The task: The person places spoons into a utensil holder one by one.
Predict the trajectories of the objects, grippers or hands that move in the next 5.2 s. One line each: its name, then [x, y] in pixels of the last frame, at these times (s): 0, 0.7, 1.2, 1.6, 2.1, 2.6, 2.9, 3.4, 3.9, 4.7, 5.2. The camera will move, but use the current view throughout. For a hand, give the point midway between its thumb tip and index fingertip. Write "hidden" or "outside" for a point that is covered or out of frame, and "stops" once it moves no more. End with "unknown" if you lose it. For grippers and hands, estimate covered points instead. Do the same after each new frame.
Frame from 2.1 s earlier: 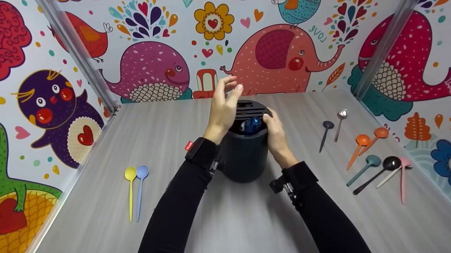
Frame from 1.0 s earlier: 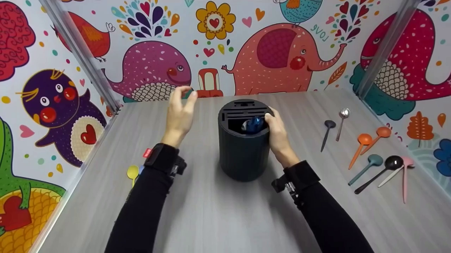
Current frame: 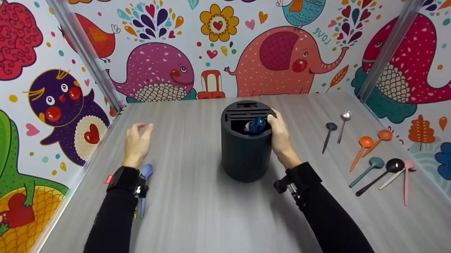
yellow plastic spoon: [138, 184] [138, 184] [136, 190] [137, 187] [133, 156] [132, 147] [135, 142] [150, 131] [164, 108] [188, 78] [216, 76]
left hand: [147, 128] [142, 153] [139, 169] [139, 176] [134, 162] [134, 149] [139, 146] [162, 136] [185, 109] [207, 76] [231, 76]

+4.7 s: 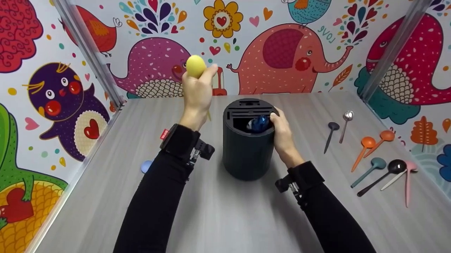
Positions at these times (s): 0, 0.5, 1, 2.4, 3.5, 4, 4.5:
yellow plastic spoon: [197, 73] [224, 73] [236, 85] hidden hidden hidden hidden
left hand: [211, 73] [237, 73] [249, 87] [237, 88] [191, 96] [167, 110] [158, 130]

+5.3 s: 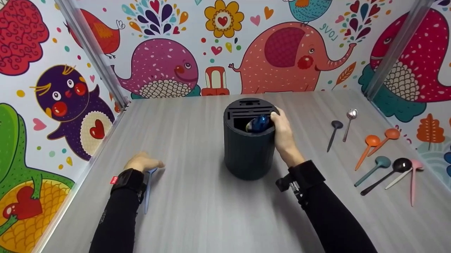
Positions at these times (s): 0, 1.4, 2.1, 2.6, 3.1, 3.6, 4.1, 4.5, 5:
light blue plastic spoon: [149, 186] [151, 183] [158, 151] [168, 141] [180, 124] [205, 108] [209, 88] [217, 73] [230, 81]
left hand: [155, 165] [152, 168] [155, 154] [169, 145] [184, 132] [213, 115] [221, 92] [229, 77] [239, 81]

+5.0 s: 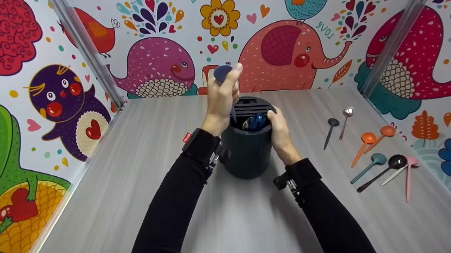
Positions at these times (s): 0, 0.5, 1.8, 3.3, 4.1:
left hand: [235, 80] [242, 90] [232, 91] [227, 111] [226, 111]

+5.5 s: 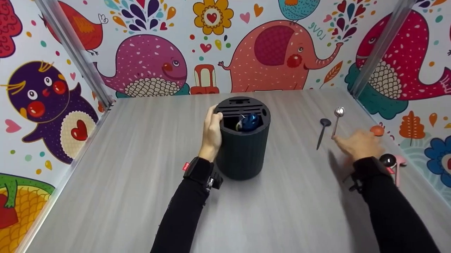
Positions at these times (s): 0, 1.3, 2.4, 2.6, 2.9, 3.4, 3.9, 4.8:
orange plastic spoon: hidden [353, 141] [344, 133] [338, 120] [325, 110] [307, 104] [292, 87] [268, 80]
right hand: [343, 143] [350, 157] [341, 145] [331, 130] [318, 115] [303, 99] [291, 82] [264, 79]

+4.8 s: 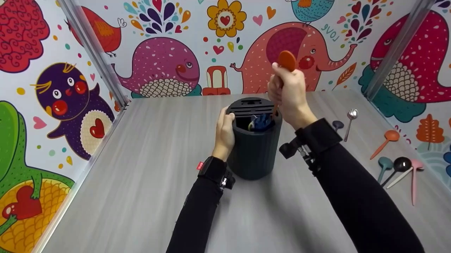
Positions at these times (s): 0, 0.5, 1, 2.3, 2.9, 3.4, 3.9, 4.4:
orange plastic spoon: [281, 81] [274, 88] hidden [273, 112] stops
right hand: [277, 80] [266, 94] [258, 91] [301, 86] [337, 99] [373, 122] [390, 145] [381, 165]

